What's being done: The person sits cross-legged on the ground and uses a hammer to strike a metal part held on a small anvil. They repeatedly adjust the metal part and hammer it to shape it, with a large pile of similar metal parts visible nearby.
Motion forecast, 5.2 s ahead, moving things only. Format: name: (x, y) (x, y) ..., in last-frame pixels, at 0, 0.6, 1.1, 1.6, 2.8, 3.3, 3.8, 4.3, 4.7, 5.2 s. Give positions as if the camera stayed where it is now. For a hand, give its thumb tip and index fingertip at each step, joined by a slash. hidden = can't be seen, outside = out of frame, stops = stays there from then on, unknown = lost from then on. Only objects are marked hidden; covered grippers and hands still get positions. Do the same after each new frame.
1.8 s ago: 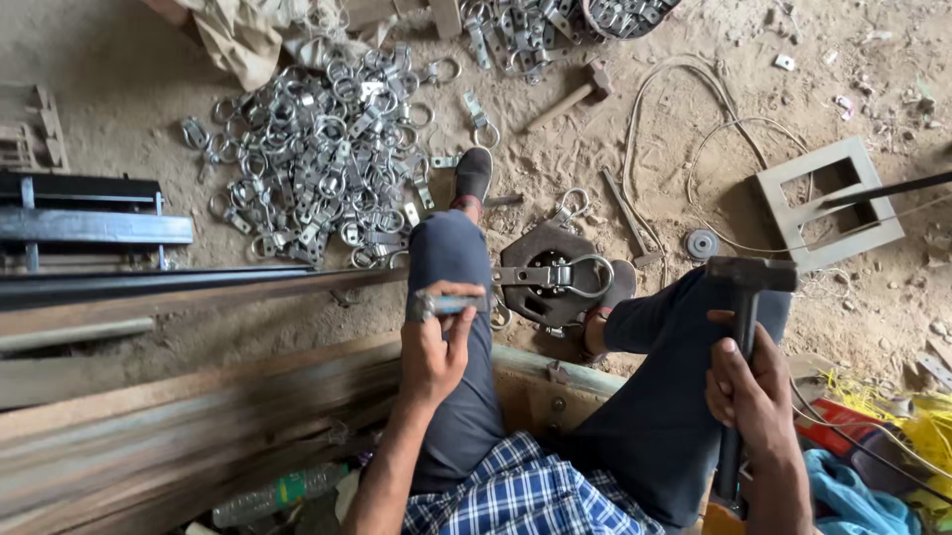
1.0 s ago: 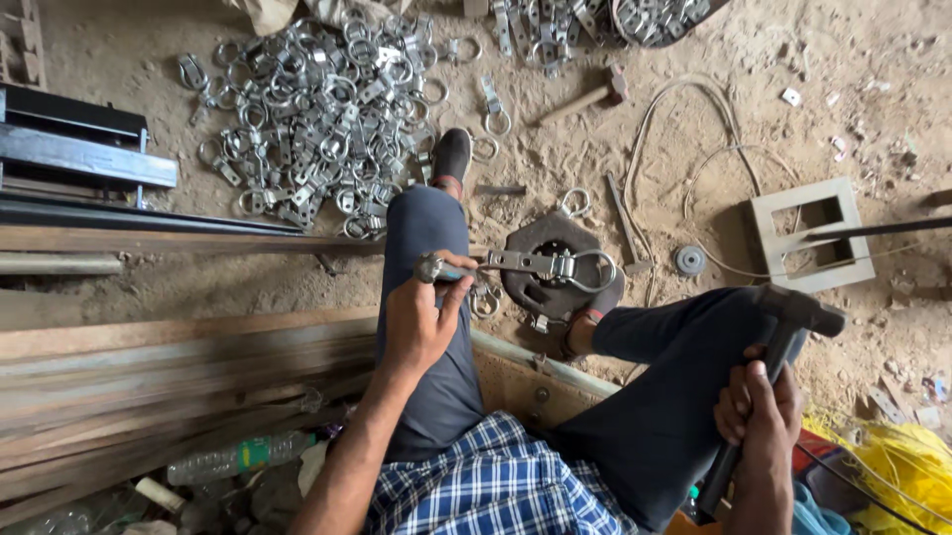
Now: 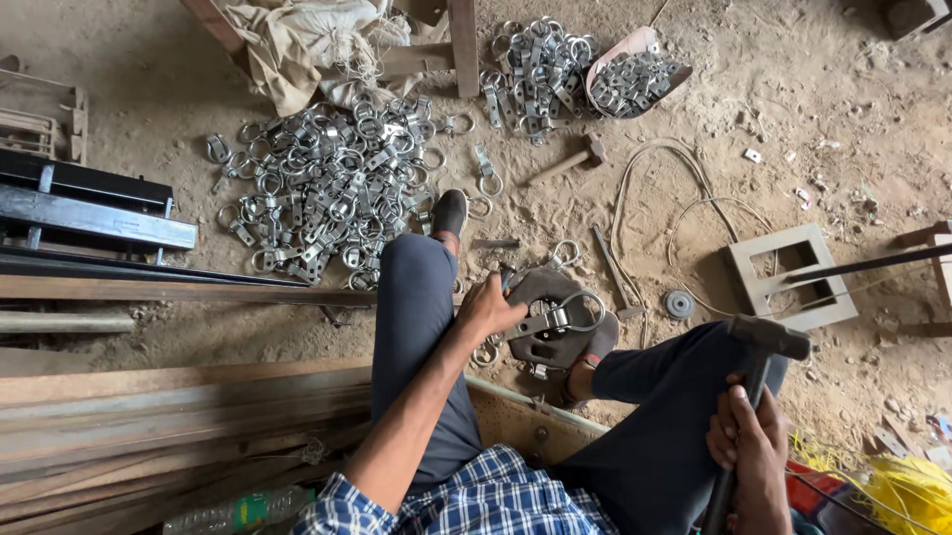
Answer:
black-handled hammer: (753, 386) (744, 388) (673, 367) (606, 357) (731, 391) (748, 398) (737, 394) (726, 378) (592, 347) (559, 321)
steel punch: (504, 278) (487, 303) (476, 300) (478, 308) (489, 295) (509, 293) (522, 293) stops
metal strap with ring: (553, 318) (545, 319) (546, 314) (549, 315) (546, 300) (554, 294) stops
left hand: (524, 309)/(496, 285) (503, 323)/(483, 304) (508, 316)/(481, 310) (509, 320)/(483, 321) (505, 301)/(504, 291) (518, 297)/(513, 281) (531, 298)/(526, 289) stops
right hand: (740, 390)/(727, 381) (728, 386)/(717, 378) (645, 381)/(656, 354) (584, 360)/(592, 346) (699, 410)/(704, 389) (709, 415)/(717, 393) (712, 412)/(715, 384) (722, 380)/(703, 363) (589, 367)/(593, 350) (560, 337)/(559, 327)

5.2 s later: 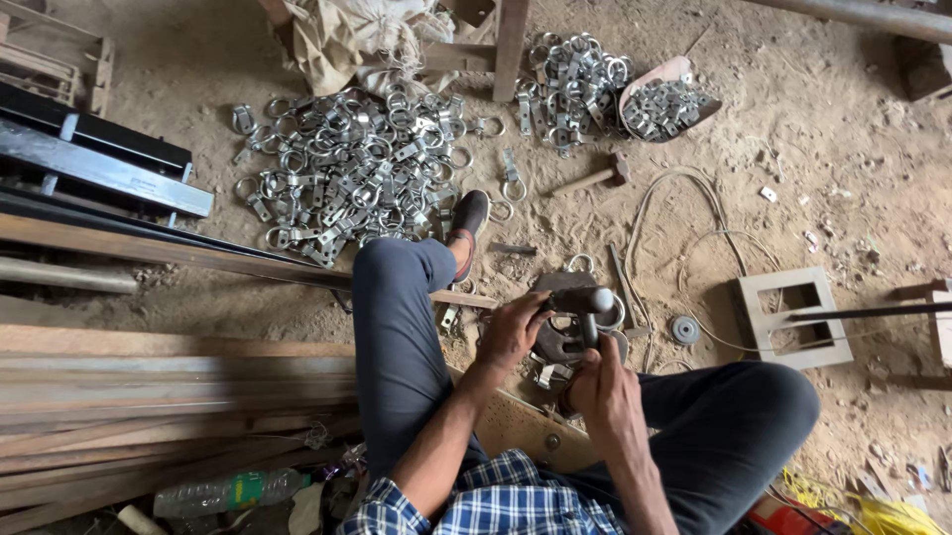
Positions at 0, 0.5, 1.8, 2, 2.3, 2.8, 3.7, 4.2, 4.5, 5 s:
black-handled hammer: (591, 336) (591, 328) (730, 351) (589, 342) (663, 376) (745, 445) (667, 404) (589, 335) (657, 408) (727, 449)
steel punch: (547, 305) (544, 305) (556, 306) (549, 311) (512, 298) (518, 307) (545, 308) (540, 315) (539, 309) (526, 310)
left hand: (552, 312)/(552, 296) (551, 310)/(549, 300) (551, 315)/(551, 298) (550, 314)/(549, 297) (524, 301)/(526, 293) (532, 313)/(532, 301) (546, 318)/(543, 305) stops
right hand: (591, 352)/(588, 342) (598, 345)/(590, 343) (669, 369)/(658, 353) (583, 360)/(588, 352) (665, 393)/(645, 403) (753, 453)/(718, 449) (668, 417)/(655, 425) (588, 363)/(598, 351) (660, 424)/(638, 429) (732, 458)/(700, 462)

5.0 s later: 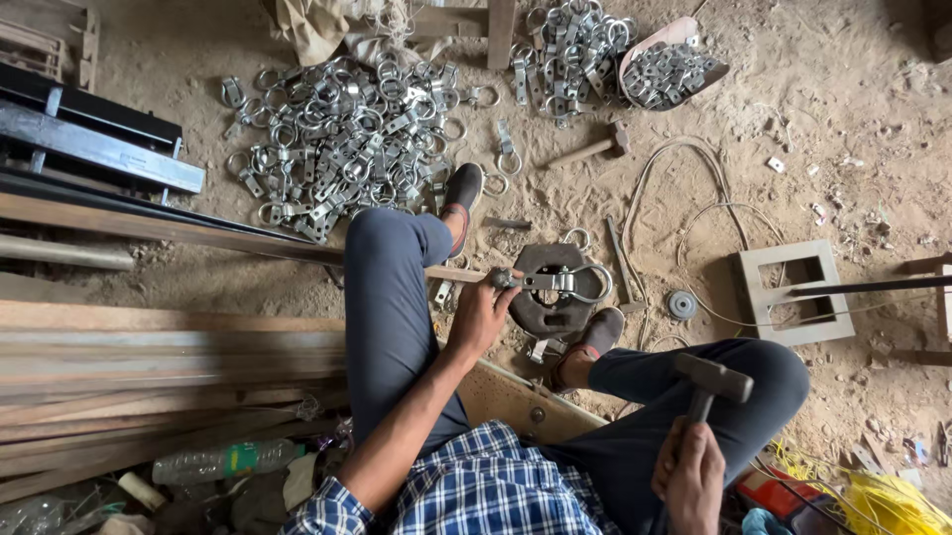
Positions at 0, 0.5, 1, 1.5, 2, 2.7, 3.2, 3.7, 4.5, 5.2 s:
black-handled hammer: (698, 416) (619, 374) (572, 337) (704, 423) (721, 438) (627, 357) (595, 336) (660, 417) (599, 380) (563, 321)
steel punch: (503, 281) (531, 278) (531, 293) (498, 267) (500, 272) (526, 274) (513, 273) (496, 277) (528, 291) (492, 265)
right hand: (701, 424)/(671, 429) (615, 389)/(605, 398) (582, 353)/(595, 333) (705, 435)/(676, 439) (726, 451)/(694, 446) (624, 377)/(636, 382) (602, 359)/(593, 367) (666, 431)/(638, 437) (602, 393)/(594, 404) (561, 360)/(569, 345)

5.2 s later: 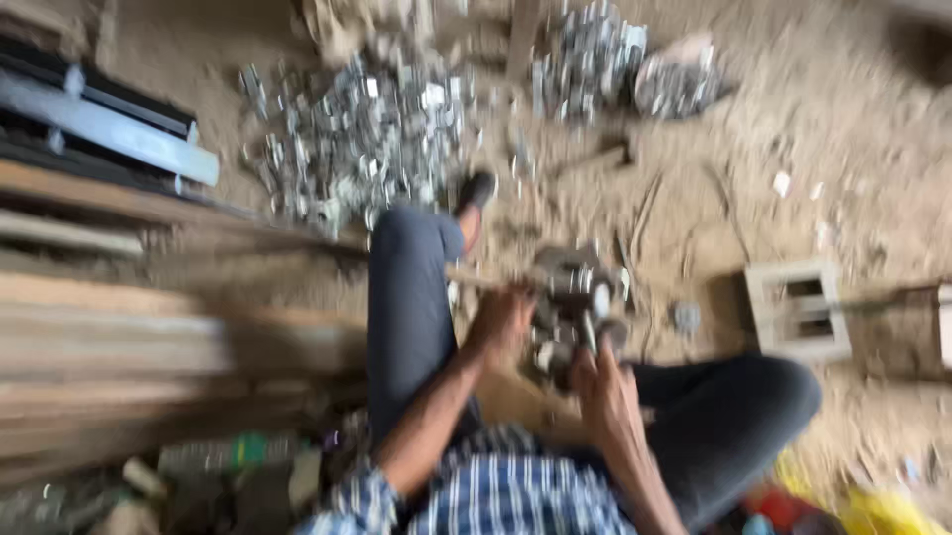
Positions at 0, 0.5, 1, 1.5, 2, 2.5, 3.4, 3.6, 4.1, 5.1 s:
black-handled hammer: (586, 327) (667, 432) (681, 457) (677, 484) (638, 477) (658, 452) (658, 455) (654, 445) (661, 461) (639, 434)
steel punch: (517, 269) (491, 248) (502, 263) (503, 268) (493, 264) (486, 271) (503, 199) (545, 189) (558, 197) (471, 231)
left hand: (548, 299)/(546, 285) (503, 256)/(507, 253) (515, 270)/(521, 277) (510, 282)/(519, 270) (502, 280)/(505, 270) (491, 275)/(498, 270) (504, 202)/(523, 220) (543, 196)/(554, 214) (550, 201)/(547, 207) (473, 203)/(488, 222)
right hand: (584, 365)/(591, 350) (668, 443)/(644, 454) (682, 462)/(656, 463) (677, 497)/(650, 490) (633, 501)/(619, 496) (660, 475)/(634, 475) (651, 464)/(632, 447) (639, 456)/(627, 445) (640, 466)/(633, 457) (631, 434)/(611, 426)

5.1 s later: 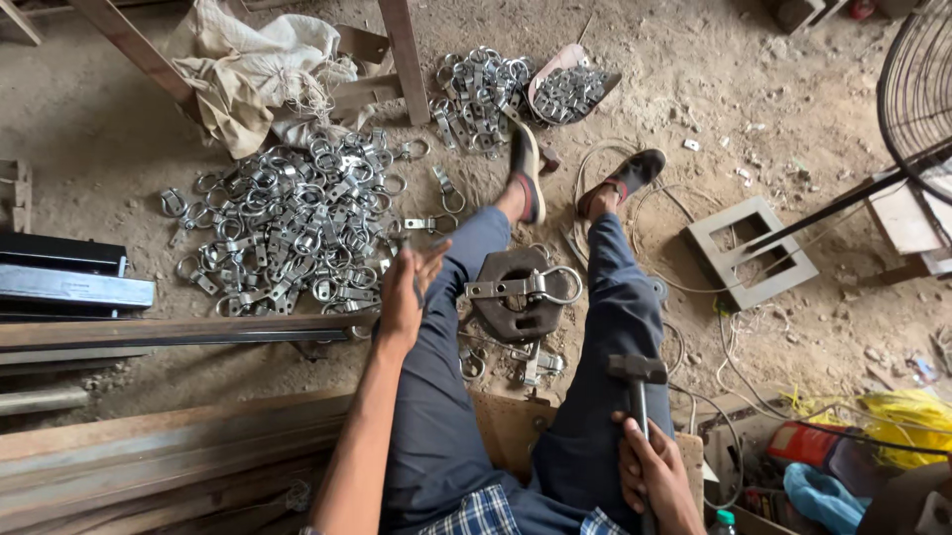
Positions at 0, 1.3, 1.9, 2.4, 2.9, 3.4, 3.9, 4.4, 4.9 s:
black-handled hammer: (640, 418) (646, 445) (631, 440) (628, 437) (619, 433) (650, 394) (577, 415) (624, 413) (626, 410)
steel punch: (412, 273) (460, 314) (461, 311) (473, 310) (492, 310) (502, 307) (482, 312) (475, 301) (455, 296)
left hand: (405, 246)/(426, 260) (477, 322)/(477, 305) (478, 315)/(478, 302) (489, 309)/(488, 303) (501, 316)/(495, 299) (502, 321)/(496, 299) (493, 319)/(490, 297) (491, 305)/(489, 298) (474, 297)/(474, 291)
right hand: (631, 421)/(612, 420) (640, 449)/(619, 447) (627, 447)/(605, 448) (624, 445)/(602, 443) (623, 439)/(603, 452) (546, 380)/(553, 347) (578, 428)/(567, 445) (624, 408)/(604, 423) (637, 397)/(606, 417)

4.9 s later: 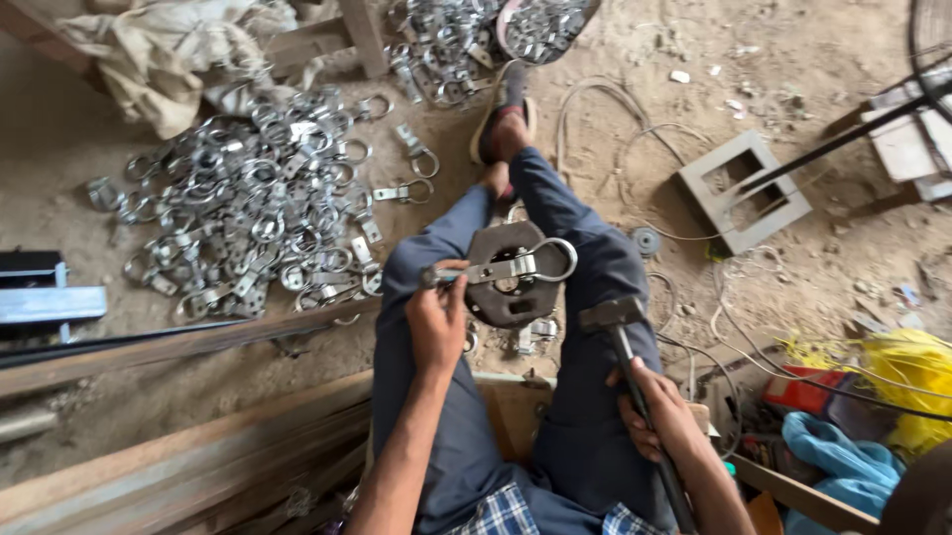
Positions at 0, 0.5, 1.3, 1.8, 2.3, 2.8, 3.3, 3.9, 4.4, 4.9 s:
black-handled hammer: (631, 373) (628, 375) (641, 371) (639, 372) (630, 369) (550, 322) (554, 328) (662, 366) (656, 366) (661, 373)
steel punch: (442, 276) (445, 278) (449, 280) (460, 281) (477, 284) (489, 279) (493, 296) (436, 274) (452, 275) (460, 267)
left hand: (462, 275)/(462, 269) (465, 277)/(465, 271) (467, 277)/(468, 270) (477, 279)/(477, 272) (486, 285)/(484, 271) (496, 284)/(489, 266) (501, 291)/(490, 279) (449, 273)/(448, 260) (468, 272)/(464, 259) (476, 270)/(470, 252)
right hand: (641, 359)/(611, 381) (639, 362)/(609, 383) (649, 357)/(619, 376) (647, 357)/(616, 379) (634, 362)/(611, 380) (561, 363)/(571, 339) (563, 354)/(572, 329) (671, 365)/(645, 389) (667, 361)/(641, 394) (671, 364)/(644, 399)

